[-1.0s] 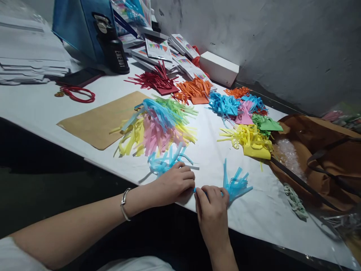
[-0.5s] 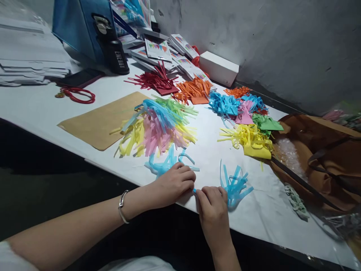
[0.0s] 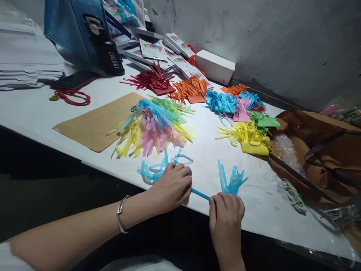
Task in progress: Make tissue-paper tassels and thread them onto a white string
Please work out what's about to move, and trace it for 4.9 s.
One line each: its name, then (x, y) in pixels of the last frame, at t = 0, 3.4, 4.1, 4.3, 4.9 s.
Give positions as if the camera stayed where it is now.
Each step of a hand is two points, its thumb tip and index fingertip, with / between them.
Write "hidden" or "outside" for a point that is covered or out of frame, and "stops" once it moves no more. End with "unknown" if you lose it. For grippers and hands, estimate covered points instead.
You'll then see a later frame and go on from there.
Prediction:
light blue tissue tassel: (200, 193) (263, 208) (262, 227) (262, 227) (249, 258)
left hand: (191, 185)/(188, 189) (297, 151)/(286, 153) (254, 191)/(257, 193) (262, 194)/(261, 197) (261, 238)/(248, 230)
right hand: (214, 198)/(210, 200) (271, 196)/(260, 195) (297, 201)/(282, 199) (290, 199)/(277, 198) (260, 243)/(253, 240)

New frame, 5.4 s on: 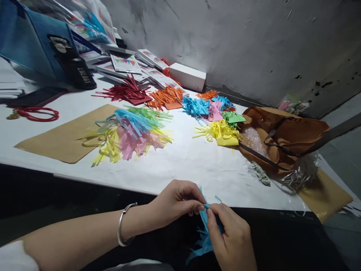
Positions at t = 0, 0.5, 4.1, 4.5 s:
light blue tissue tassel: (204, 230) (193, 230) (131, 121) (131, 121)
right hand: (211, 213)/(204, 216) (206, 217)/(198, 215) (168, 107)/(170, 105) (178, 104)/(181, 104)

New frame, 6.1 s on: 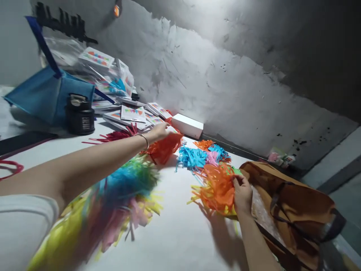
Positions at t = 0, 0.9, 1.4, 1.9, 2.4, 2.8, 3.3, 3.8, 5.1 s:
orange tissue tassel: (217, 188) outside outside outside outside outside outside outside outside
orange fringed tissue sheet: (217, 188) hidden hidden outside outside outside stops
stack of orange fringed tissue: (165, 147) (167, 154) stops
left hand: (179, 132)/(175, 127) outside outside (142, 261)/(146, 236) outside outside outside outside outside
right hand: (233, 175)/(232, 176) outside outside outside outside outside outside outside outside

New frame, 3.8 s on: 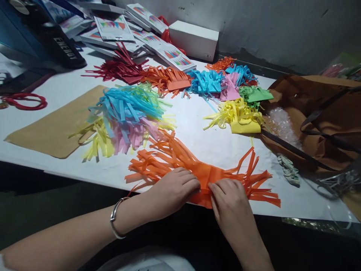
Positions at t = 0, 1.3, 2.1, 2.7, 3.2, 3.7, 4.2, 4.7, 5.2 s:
orange tissue tassel: (205, 188) (211, 173) (209, 173) (207, 175) (210, 177) (209, 178) (207, 175) (203, 171) (205, 176)
orange fringed tissue sheet: (203, 199) (203, 199) (203, 199) (203, 199) (200, 201) (197, 204) stops
left hand: (194, 187)/(196, 192) (198, 164)/(196, 168) (200, 176)/(203, 175) (193, 180)/(201, 178) (196, 177)/(199, 177) (194, 179)/(198, 179) (192, 173)/(192, 175) (196, 169)/(193, 168) (197, 175)/(193, 179)
right hand: (217, 191)/(208, 191) (238, 210)/(245, 203) (215, 184)/(208, 177) (211, 194)/(209, 182) (205, 214)/(201, 210) (207, 208)/(201, 204) (221, 182)/(218, 187) (209, 178)/(206, 182) (213, 185)/(207, 186)

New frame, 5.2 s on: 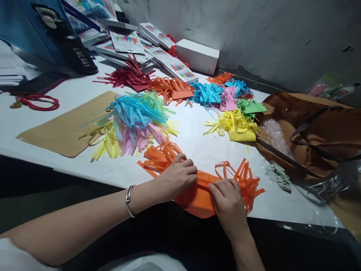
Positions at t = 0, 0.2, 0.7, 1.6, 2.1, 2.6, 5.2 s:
orange tissue tassel: (205, 179) (206, 179) (203, 176) (208, 179) (209, 176) (286, 165) hidden
orange fringed tissue sheet: (199, 202) (199, 202) (199, 202) (199, 202) (199, 202) (210, 178) (193, 147)
left hand: (197, 177)/(193, 182) (193, 176)/(192, 180) (195, 173)/(194, 177) (196, 173)/(194, 178) (202, 177)/(197, 181) (194, 167)/(204, 164) (271, 139)/(267, 140)
right hand: (212, 188)/(207, 188) (218, 187)/(215, 189) (206, 183)/(204, 187) (217, 182)/(214, 187) (211, 184)/(205, 185) (314, 215)/(311, 210) unknown

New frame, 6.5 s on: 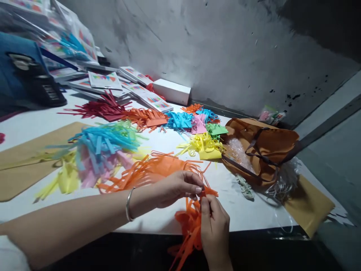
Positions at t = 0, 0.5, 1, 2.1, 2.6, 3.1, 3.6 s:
orange tissue tassel: (193, 222) (182, 235) (181, 241) (176, 237) (134, 126) (73, 148) (73, 148)
left hand: (205, 191)/(203, 187) (186, 210)/(185, 205) (184, 224)/(183, 219) (172, 211)/(172, 220) (95, 123)/(87, 122) unknown
right hand: (205, 199)/(198, 205) (188, 212)/(182, 222) (186, 221)/(179, 232) (178, 226)/(173, 230) (204, 221)/(200, 219) (186, 206)/(183, 211) (213, 187)/(214, 188)

